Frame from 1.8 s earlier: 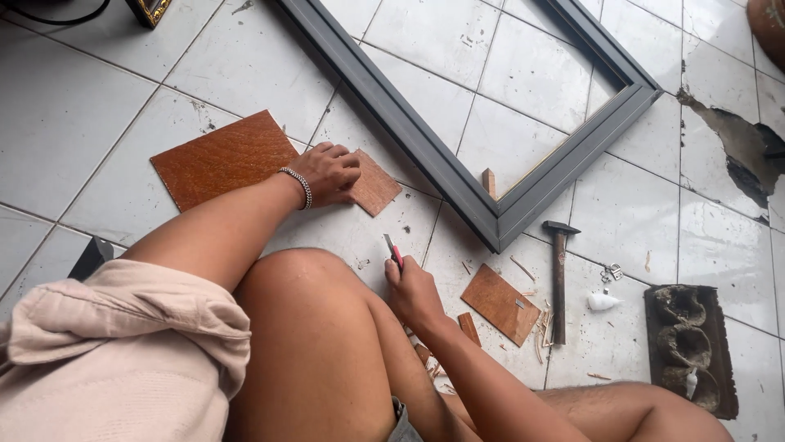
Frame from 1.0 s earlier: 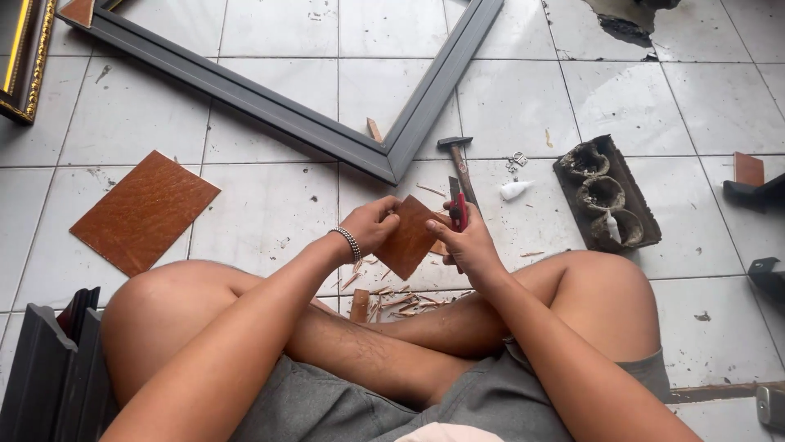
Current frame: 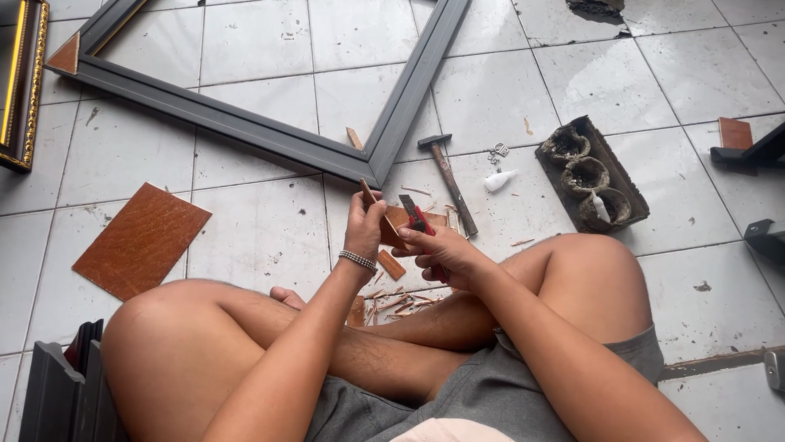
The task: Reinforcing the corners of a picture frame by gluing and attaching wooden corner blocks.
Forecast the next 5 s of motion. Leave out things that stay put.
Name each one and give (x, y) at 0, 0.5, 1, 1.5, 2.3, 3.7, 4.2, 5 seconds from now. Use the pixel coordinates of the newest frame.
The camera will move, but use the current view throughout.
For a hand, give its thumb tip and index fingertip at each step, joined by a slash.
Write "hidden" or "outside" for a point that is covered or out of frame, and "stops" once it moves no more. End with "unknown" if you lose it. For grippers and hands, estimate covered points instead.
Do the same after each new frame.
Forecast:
red utility knife: (421, 225) (418, 225) (415, 231) (402, 254) (399, 254) (388, 243) (384, 238) (438, 245)
light plywood triangle: (381, 219) (358, 226) (365, 234) (366, 234) (366, 234) (367, 233) (362, 232) (373, 228)
brown plywood triangle: (438, 270) (451, 290) stops
left hand: (384, 204)/(381, 196) (349, 219)/(359, 236) (360, 230)/(366, 244) (357, 229)/(365, 243) (357, 231)/(365, 243) (358, 233)/(366, 242) (352, 229)/(360, 238) (373, 221)/(360, 238)
right hand: (400, 229)/(407, 235) (405, 235)/(409, 231) (407, 238)/(413, 240) (396, 261)/(410, 265) (394, 258)/(409, 265) (384, 247)/(403, 254) (378, 241)/(397, 251) (431, 218)/(418, 239)

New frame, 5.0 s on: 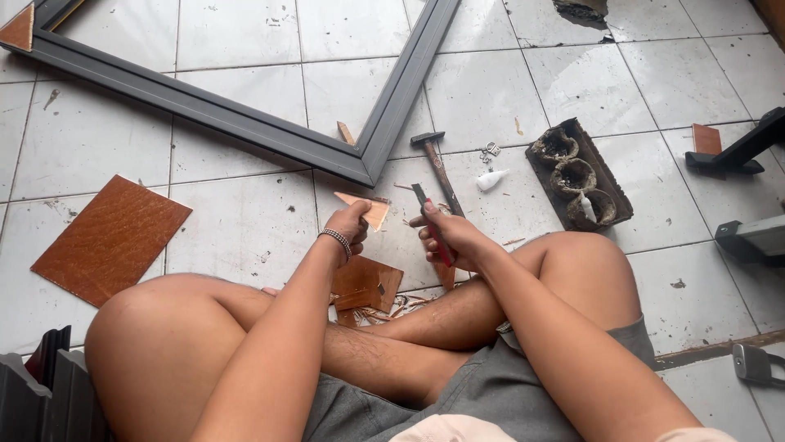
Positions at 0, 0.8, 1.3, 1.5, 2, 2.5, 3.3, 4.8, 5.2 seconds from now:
red utility knife: (434, 228) (422, 217) (409, 247) (405, 248) (402, 247) (403, 248) (399, 240) (393, 230) (397, 228)
light plywood triangle: (370, 210) (389, 216) (371, 223) stops
left hand: (370, 203)/(357, 220) (386, 209)/(386, 232) (358, 219)/(362, 236) (359, 220)/(363, 236) (359, 221)/(364, 236) (359, 222)/(363, 236) (360, 226)/(366, 238) stops
right hand: (429, 200)/(414, 223) (405, 222)/(407, 231) (402, 245)/(414, 262) (397, 247)/(411, 261) (395, 249)/(412, 258) (397, 249)/(411, 260) (392, 241)/(409, 255) (389, 230)/(405, 237) (393, 228)/(409, 237)

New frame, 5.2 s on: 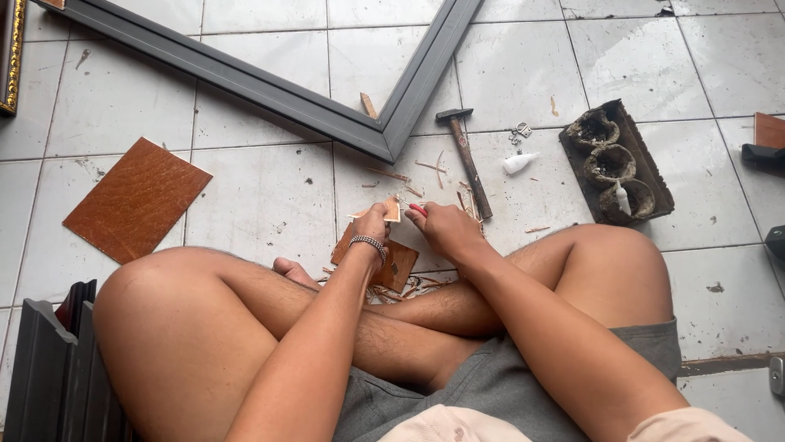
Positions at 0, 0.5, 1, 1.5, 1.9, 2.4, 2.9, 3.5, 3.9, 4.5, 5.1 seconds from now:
light plywood triangle: (391, 210) (387, 166) (395, 128) (389, 131) (390, 129) (396, 130) (390, 125) stops
small white glue bottle: (519, 162) (519, 162) (519, 162) (519, 162) (519, 162) (533, 140) (426, 131) (424, 133) (421, 133) stops
left hand: (383, 207)/(386, 223) (400, 166)/(385, 182) (368, 110)/(337, 127) (378, 151)/(374, 128) (368, 130)/(353, 102) (380, 139)/(378, 117) (378, 149)/(389, 121) (376, 153)/(388, 129) (378, 154)/(386, 131) (376, 155)/(386, 133) (372, 155)/(387, 133)
right hand: (413, 211)/(429, 220) (421, 198)/(425, 198) (396, 145)/(397, 157) (425, 130)/(430, 159) (540, 152)/(541, 172) (525, 131)/(536, 146) (414, 131)/(426, 128) (410, 127)/(423, 128) (407, 126)/(419, 127) (404, 123)/(417, 132) (402, 126)/(416, 135)

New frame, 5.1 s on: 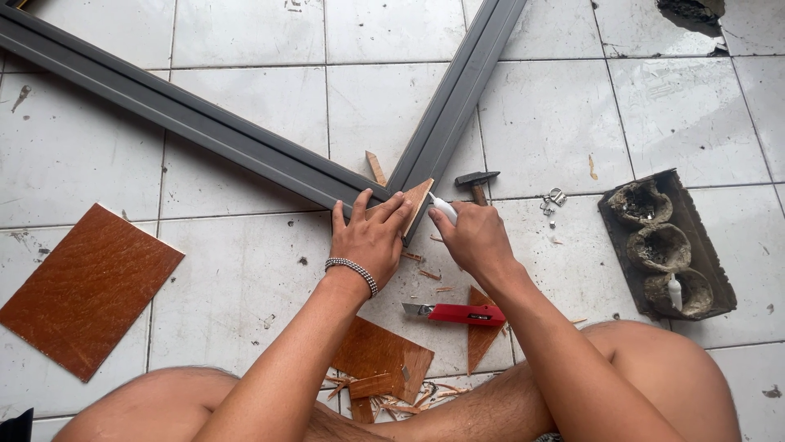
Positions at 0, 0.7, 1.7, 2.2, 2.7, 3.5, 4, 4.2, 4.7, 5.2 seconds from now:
light plywood triangle: (415, 199) (414, 199) (415, 203) (410, 205) (409, 203) (406, 213) (402, 220) stops
small white glue bottle: (444, 209) (443, 211) (426, 244) (425, 248) (432, 253) (435, 255) (432, 261) (423, 265) (377, 264) (362, 256)
left hand: (392, 235)/(409, 206) (390, 233)/(409, 207) (386, 228)/(406, 217) (391, 226)/(402, 210) (390, 225)/(408, 199) (389, 230)/(410, 200) (381, 235)/(414, 205) (369, 229)/(407, 208) (360, 231)/(407, 209) (356, 228)/(403, 206)
right hand: (432, 212)/(446, 216) (431, 215)/(438, 246) (415, 248)/(427, 281) (413, 253)/(425, 284) (416, 253)/(424, 285) (422, 256)/(425, 286) (415, 259)/(418, 287) (406, 265)/(413, 284) (366, 270)/(385, 277) (352, 265)/(378, 275)

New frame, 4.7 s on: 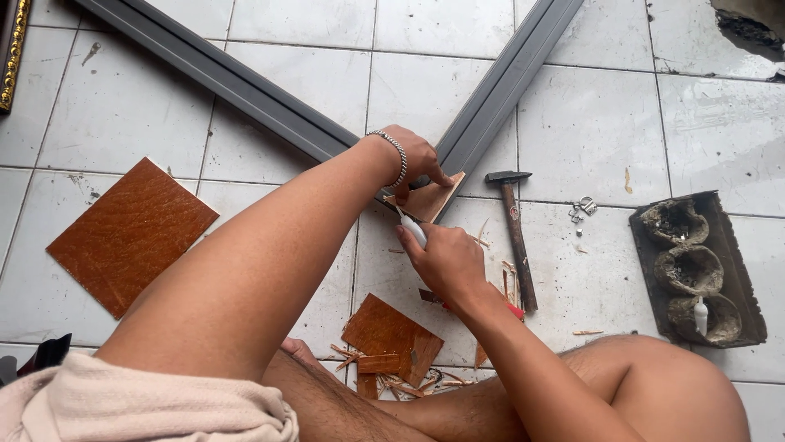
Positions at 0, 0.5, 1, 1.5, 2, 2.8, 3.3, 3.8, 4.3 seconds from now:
small white glue bottle: (412, 228) (396, 221) (405, 224) (422, 232) (435, 237) (455, 155) (440, 167) (436, 169) (442, 165)
left hand: (396, 201)/(444, 186) (393, 198)/(440, 184) (394, 195)/(438, 182) (397, 192)/(437, 180) (398, 187)/(439, 179) (467, 241)/(446, 196) (478, 235)/(445, 196) (483, 236)/(448, 195) (484, 239)/(449, 196)
right hand: (403, 229)/(417, 242) (389, 225)/(411, 240) (394, 231)/(422, 254) (416, 233)/(434, 257) (426, 233)/(436, 262) (458, 162)/(451, 147) (454, 167)/(437, 162) (452, 162)/(436, 163) (458, 159)/(446, 158)

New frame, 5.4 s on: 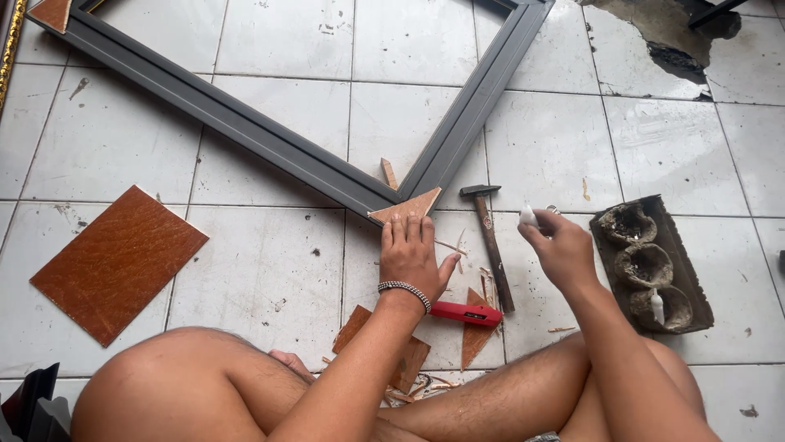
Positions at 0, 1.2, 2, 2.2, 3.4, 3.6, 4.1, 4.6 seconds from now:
gray picture frame: (282, 150) (282, 150) (276, 143) (276, 143) (271, 134) (270, 131) (267, 123) (212, 66)
light plywood triangle: (408, 207) (412, 212) (411, 213) (411, 212) (414, 207) (413, 204) (400, 201) (269, 195)
small white glue bottle: (529, 219) (556, 253) stops
left hand: (458, 257)/(424, 220) (376, 227)/(362, 236) (381, 201)/(374, 217) (380, 202)/(373, 216) (368, 187)/(365, 210) (369, 187)/(366, 207) (360, 179)/(360, 200) (203, 200)/(247, 183)
right hand: (525, 230)/(532, 217) (459, 218)/(449, 234) (438, 181)/(423, 194) (439, 180)/(424, 195) (481, 168)/(438, 176) (455, 144)/(449, 149) (454, 134)/(472, 137) (507, 126)/(492, 132)

